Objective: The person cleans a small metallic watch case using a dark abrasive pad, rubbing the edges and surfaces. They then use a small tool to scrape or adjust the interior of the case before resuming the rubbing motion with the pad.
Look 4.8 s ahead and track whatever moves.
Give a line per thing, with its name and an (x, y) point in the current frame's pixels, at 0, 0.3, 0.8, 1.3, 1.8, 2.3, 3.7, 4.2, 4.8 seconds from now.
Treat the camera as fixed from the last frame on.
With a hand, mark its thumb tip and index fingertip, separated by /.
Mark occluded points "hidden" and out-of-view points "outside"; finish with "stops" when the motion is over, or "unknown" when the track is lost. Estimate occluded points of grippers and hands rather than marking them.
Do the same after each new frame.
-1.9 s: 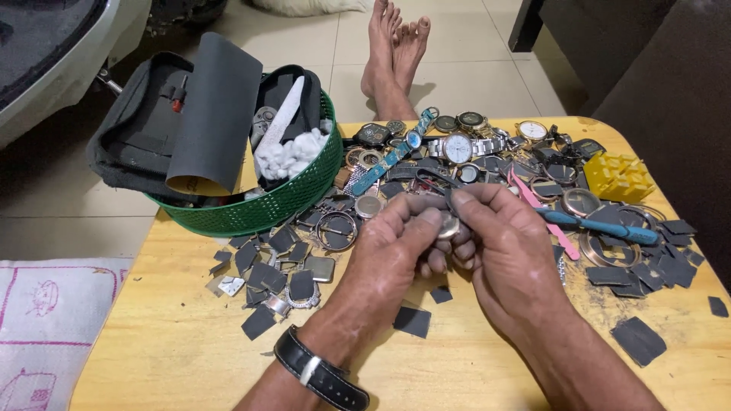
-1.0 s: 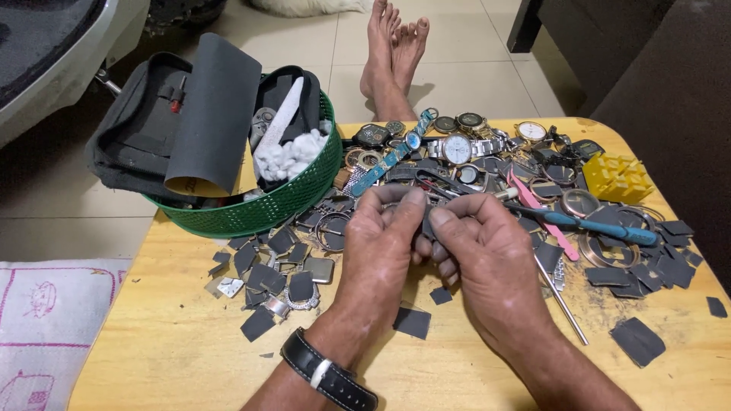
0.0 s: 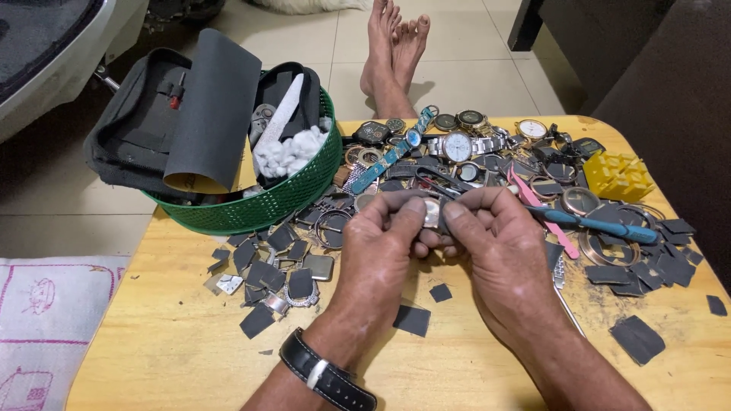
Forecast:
small round metal watch case: (431, 213) (439, 218) (443, 231) (443, 226) (441, 220) (440, 225) (441, 221) (452, 227) (447, 226)
left hand: (419, 210)/(425, 198) (431, 216)/(431, 205) (436, 223)/(436, 219) (436, 220)/(434, 215) (433, 215)/(430, 212) (433, 222)/(424, 186) (442, 233)/(438, 235) (453, 241)/(452, 241) (445, 237)/(442, 241)
right hand: (453, 213)/(454, 203) (457, 206)/(452, 191) (450, 208)/(446, 195) (457, 205)/(460, 194) (457, 207)/(459, 192) (450, 209)/(446, 208) (460, 211)/(452, 200) (461, 208)/(463, 192) (460, 214)/(463, 187)

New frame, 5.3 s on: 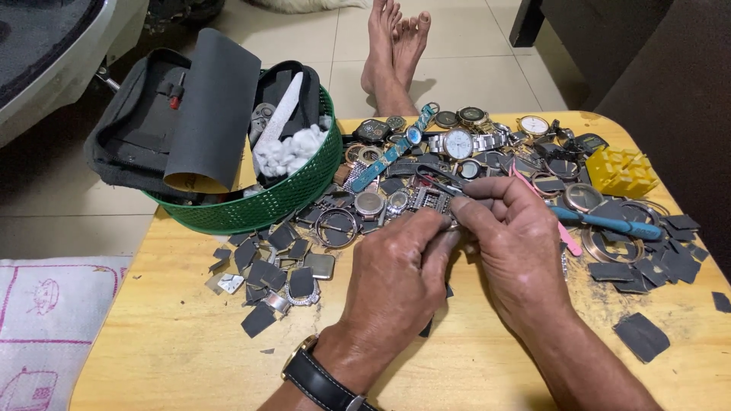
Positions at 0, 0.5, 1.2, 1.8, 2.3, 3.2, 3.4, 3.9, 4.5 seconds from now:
small round metal watch case: (450, 225) (446, 221) (443, 223) (444, 223) (443, 229) (449, 238) (449, 224) (447, 219) (437, 210)
left hand: (451, 240)/(451, 237) (447, 235)/(448, 232) (442, 235)/(439, 234) (444, 239)/(435, 241) (449, 242)/(439, 247) (452, 250)/(448, 250) (450, 236)/(441, 236) (449, 237)/(443, 232) (442, 222)/(439, 206)

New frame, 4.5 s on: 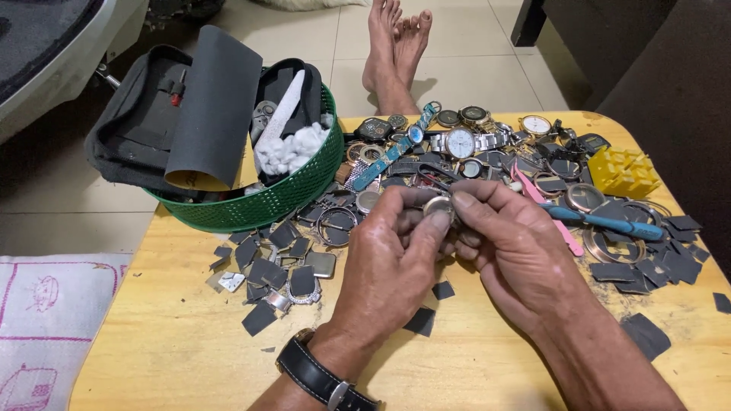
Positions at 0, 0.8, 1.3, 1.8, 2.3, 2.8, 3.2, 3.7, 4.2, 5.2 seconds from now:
small round metal watch case: (439, 209) (446, 215) (445, 224) (441, 229) (441, 227) (443, 222) (435, 227) (433, 225) (437, 225) (436, 220)
small dark abrasive pad: (455, 210) (466, 208) (454, 216) (444, 219) (447, 212) (465, 212) (441, 219) (439, 217) (442, 215) (463, 207)
left hand: (444, 222)/(441, 205) (451, 232)/(447, 218) (445, 238)/(441, 236) (441, 245)/(436, 245) (446, 240)/(437, 246) (444, 236)/(436, 234) (436, 240)/(435, 237) (434, 236)/(435, 231) (435, 240)/(435, 235) (440, 229)/(431, 228)
right hand: (466, 201)/(455, 190) (476, 195)/(468, 184) (463, 210)/(461, 188) (450, 214)/(457, 195) (458, 207)/(458, 190) (475, 199)/(468, 187) (446, 218)/(445, 204) (447, 219)/(444, 205) (451, 210)/(440, 218) (481, 193)/(467, 194)

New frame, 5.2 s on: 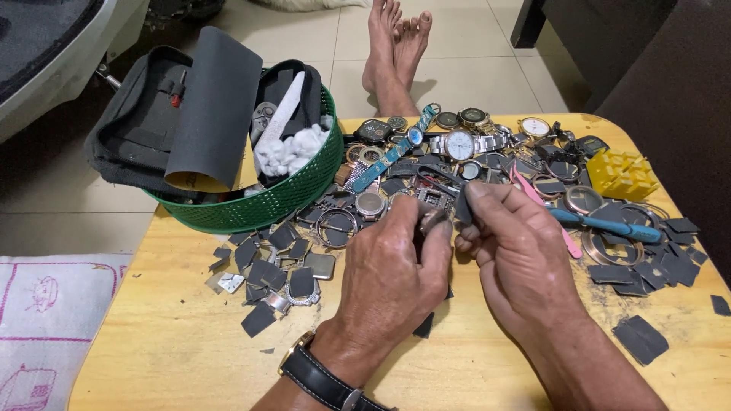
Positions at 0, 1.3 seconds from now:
small round metal watch case: (435, 219) (455, 243)
small dark abrasive pad: (463, 207) (444, 219)
left hand: (439, 228)/(430, 228) (457, 257)/(460, 248)
right hand: (480, 193)/(466, 194) (448, 210)/(447, 212)

